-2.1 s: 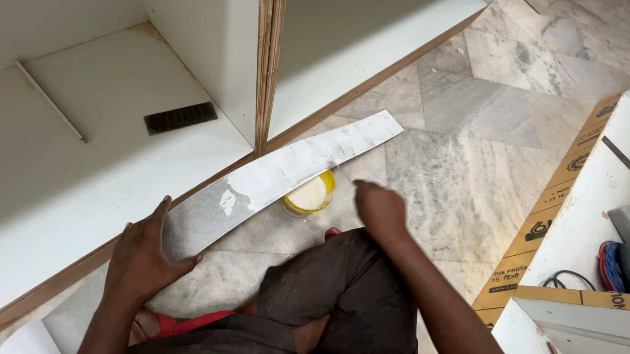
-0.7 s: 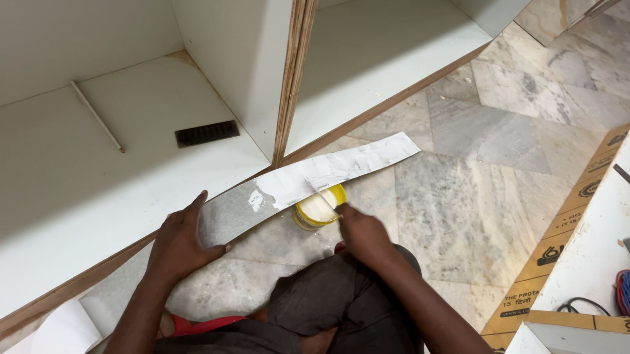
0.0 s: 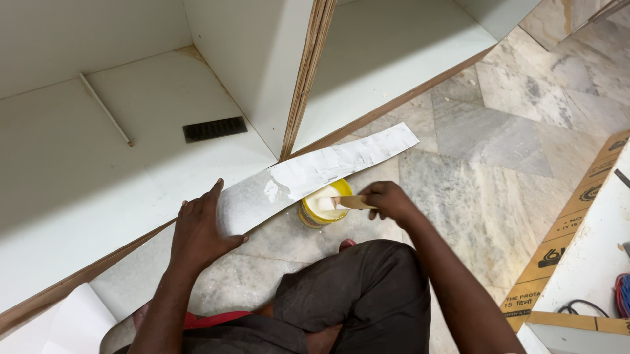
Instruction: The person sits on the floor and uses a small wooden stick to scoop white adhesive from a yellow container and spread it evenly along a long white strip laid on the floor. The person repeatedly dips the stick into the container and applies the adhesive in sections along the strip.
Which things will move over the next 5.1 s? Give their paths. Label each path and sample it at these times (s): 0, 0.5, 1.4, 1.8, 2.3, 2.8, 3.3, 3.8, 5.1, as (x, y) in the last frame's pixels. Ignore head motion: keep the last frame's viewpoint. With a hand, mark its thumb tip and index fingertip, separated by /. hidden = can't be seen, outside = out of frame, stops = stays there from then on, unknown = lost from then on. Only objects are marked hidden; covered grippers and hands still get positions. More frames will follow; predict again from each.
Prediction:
small flat wooden stick: (352, 202) (361, 214) (280, 231) (307, 223) (325, 206) (298, 218) (334, 212) (346, 196) (275, 196)
long white laminate strip: (298, 177) (304, 181) (303, 185) (304, 185) (302, 184) (304, 190) (301, 185) stops
left hand: (246, 244)/(217, 182) (249, 248)/(224, 182) (254, 247)/(225, 183) (254, 249)/(223, 185) (250, 258)/(228, 188) stops
right hand: (366, 199)/(362, 197) (385, 219)/(376, 218) (300, 263)/(290, 248) (323, 241)/(318, 229) (335, 228)/(332, 215) (314, 241)/(310, 228) (339, 226)/(335, 217) (349, 205)/(346, 196) (294, 222)/(289, 209)

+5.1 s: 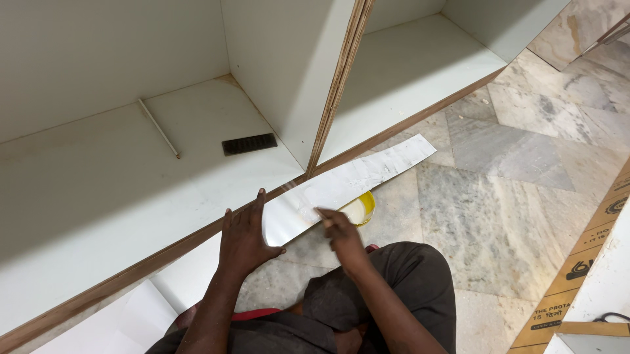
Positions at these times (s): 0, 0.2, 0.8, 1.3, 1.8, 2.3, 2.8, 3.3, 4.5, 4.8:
small flat wooden stick: (308, 201) (339, 212) (302, 209) (306, 204) (306, 240) (296, 230) (297, 217) (277, 217) (392, 187) (357, 197)
left hand: (284, 254)/(260, 190) (285, 254)/(261, 190) (285, 254)/(261, 192) (286, 257)/(261, 192) (276, 268)/(268, 202) (277, 264)/(254, 200) (281, 262)/(251, 220) (281, 259)/(248, 218) (257, 276)/(237, 222) (257, 275)/(236, 224)
right hand: (325, 224)/(320, 213) (345, 228)/(342, 216) (321, 233)/(314, 219) (325, 229)/(317, 214) (309, 271)/(314, 250) (309, 256)/(307, 237) (315, 244)/(309, 224) (291, 235)/(287, 222) (405, 198)/(399, 189) (374, 215)/(367, 202)

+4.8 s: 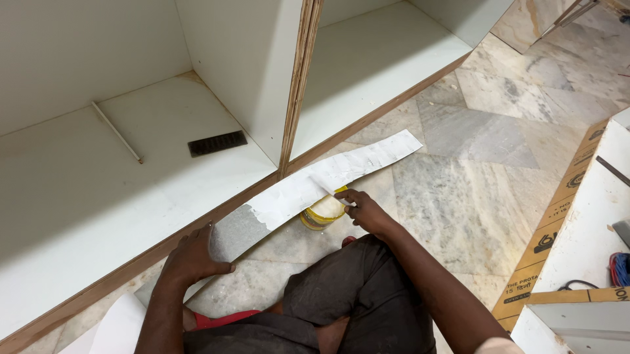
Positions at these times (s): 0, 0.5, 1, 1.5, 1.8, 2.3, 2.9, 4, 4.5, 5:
small flat wooden stick: (330, 190) (365, 180) (364, 191) (367, 180) (381, 212) (373, 182) (395, 166) (298, 206) (347, 199) (330, 203)
left hand: (232, 276)/(208, 226) (232, 275)/(211, 227) (233, 274)/(210, 228) (233, 276)/(209, 228) (234, 276)/(210, 227) (235, 277)/(211, 226) (236, 278)/(212, 227) (236, 269)/(209, 219) (238, 264)/(206, 214) (241, 254)/(206, 210)
right hand: (348, 207)/(340, 194) (372, 203)/(370, 186) (372, 210)/(368, 195) (370, 203)/(372, 187) (393, 221)/(389, 216) (387, 179)/(386, 179) (409, 172)/(404, 172) (301, 239)/(302, 213) (369, 206)/(363, 201) (343, 200)/(334, 199)

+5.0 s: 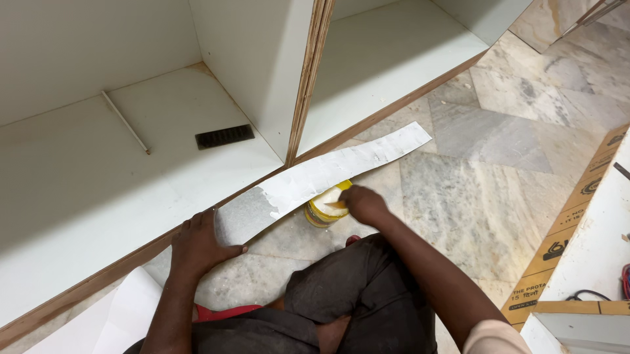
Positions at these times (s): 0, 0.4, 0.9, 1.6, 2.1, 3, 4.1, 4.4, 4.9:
small flat wooden stick: (336, 204) (355, 206) (362, 205) (360, 197) (359, 185) (270, 236) (261, 239) (227, 255) (279, 255)
long white laminate strip: (309, 179) (307, 179) (307, 180) (304, 178) (303, 181) (294, 187) (292, 197) stops
left hand: (245, 253)/(210, 208) (249, 250)/(212, 205) (251, 248)/(213, 205) (250, 249)/(212, 205) (251, 250)/(213, 207) (252, 253)/(215, 206) (206, 298)/(185, 233) (204, 292)/(182, 240) (205, 291)/(181, 237)
right hand: (349, 201)/(340, 199) (370, 201)/(360, 207) (385, 208)/(373, 209) (381, 213)/(374, 200) (380, 195)/(369, 191) (286, 264)/(276, 246) (275, 271)/(264, 250) (251, 280)/(241, 264) (301, 263)/(291, 254)

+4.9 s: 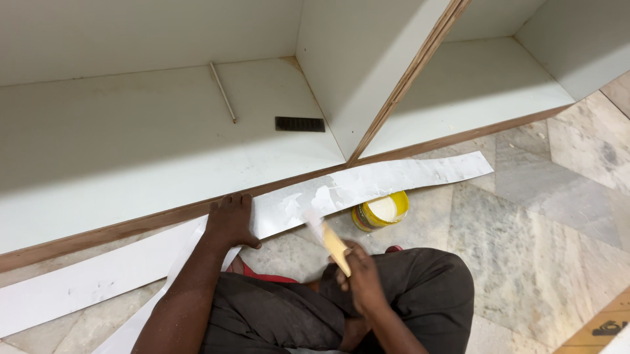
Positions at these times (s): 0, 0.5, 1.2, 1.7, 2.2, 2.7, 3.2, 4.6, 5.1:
small flat wooden stick: (329, 239) (312, 214) (298, 203) (316, 216) (322, 206) (297, 192) (342, 194) (307, 215) (297, 194)
right hand: (348, 252)/(339, 242) (322, 236)/(322, 220) (320, 222)/(313, 207) (331, 235)/(325, 221) (332, 230)/(328, 214) (312, 218)/(305, 206) (346, 220)/(345, 204) (317, 246)/(312, 226) (314, 227)/(304, 207)

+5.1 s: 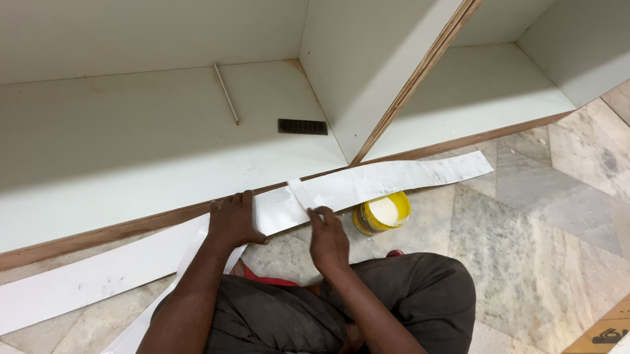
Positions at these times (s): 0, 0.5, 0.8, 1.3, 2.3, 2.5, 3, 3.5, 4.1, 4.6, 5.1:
small flat wooden stick: (302, 197) (330, 192) (301, 200) (295, 196) (466, 217) (473, 218) (473, 213) (437, 217) (417, 212) (404, 201) (404, 185)
long white laminate strip: (349, 188) (352, 186) (352, 185) (352, 186) (363, 183) (368, 181) (393, 173) (387, 172) (375, 174) (375, 177) (361, 176)
left hand: (265, 248)/(248, 195) (269, 246)/(247, 197) (269, 244)/(248, 196) (271, 245)/(250, 189) (283, 241)/(265, 175) (291, 234)/(276, 173) (328, 218)/(314, 160) (322, 229)/(314, 169) (282, 237)/(275, 181) (290, 239)/(278, 181) (276, 242)/(264, 184)
right hand: (319, 229)/(309, 210) (334, 223)/(332, 204) (313, 229)/(308, 211) (311, 227)/(303, 211) (485, 234)/(474, 227) (484, 240)/(476, 233) (479, 233)/(473, 229) (456, 230)/(453, 229) (438, 220)/(436, 217) (421, 202)/(420, 200) (427, 204)/(428, 204)

